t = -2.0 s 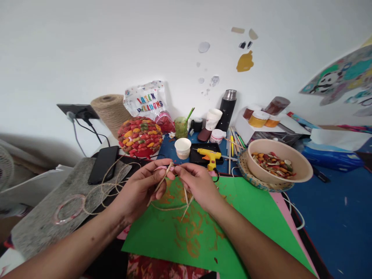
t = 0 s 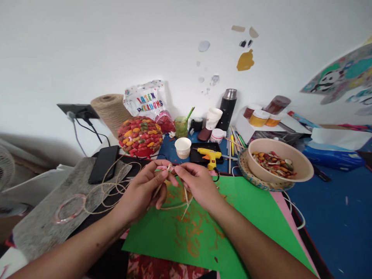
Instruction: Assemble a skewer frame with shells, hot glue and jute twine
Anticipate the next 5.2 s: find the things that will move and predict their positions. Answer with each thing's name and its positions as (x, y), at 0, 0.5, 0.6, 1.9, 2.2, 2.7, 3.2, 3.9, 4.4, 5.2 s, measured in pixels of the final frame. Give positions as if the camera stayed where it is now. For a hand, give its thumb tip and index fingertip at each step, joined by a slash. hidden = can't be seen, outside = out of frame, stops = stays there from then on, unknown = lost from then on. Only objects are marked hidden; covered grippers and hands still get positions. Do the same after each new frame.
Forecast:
wooden skewer: (162, 182) (164, 177) (165, 177) (167, 174) stops
left hand: (170, 170)/(171, 167) (173, 172)/(173, 167) (173, 172)/(173, 167) (173, 171)/(172, 177) (172, 171)/(171, 177) (174, 172)/(173, 177) (174, 174)/(173, 174) (175, 173)/(173, 176) stops

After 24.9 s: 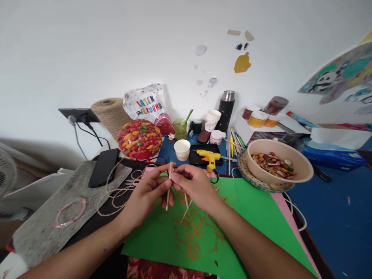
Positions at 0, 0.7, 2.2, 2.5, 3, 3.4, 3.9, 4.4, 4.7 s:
wooden skewer: (169, 186) (169, 185) (170, 181) stops
left hand: (174, 180)/(177, 164) (177, 179)/(174, 166) (179, 182)/(170, 180) (176, 180)/(172, 180) (179, 183)/(171, 182) (174, 179)/(172, 185) (175, 180)/(170, 182) stops

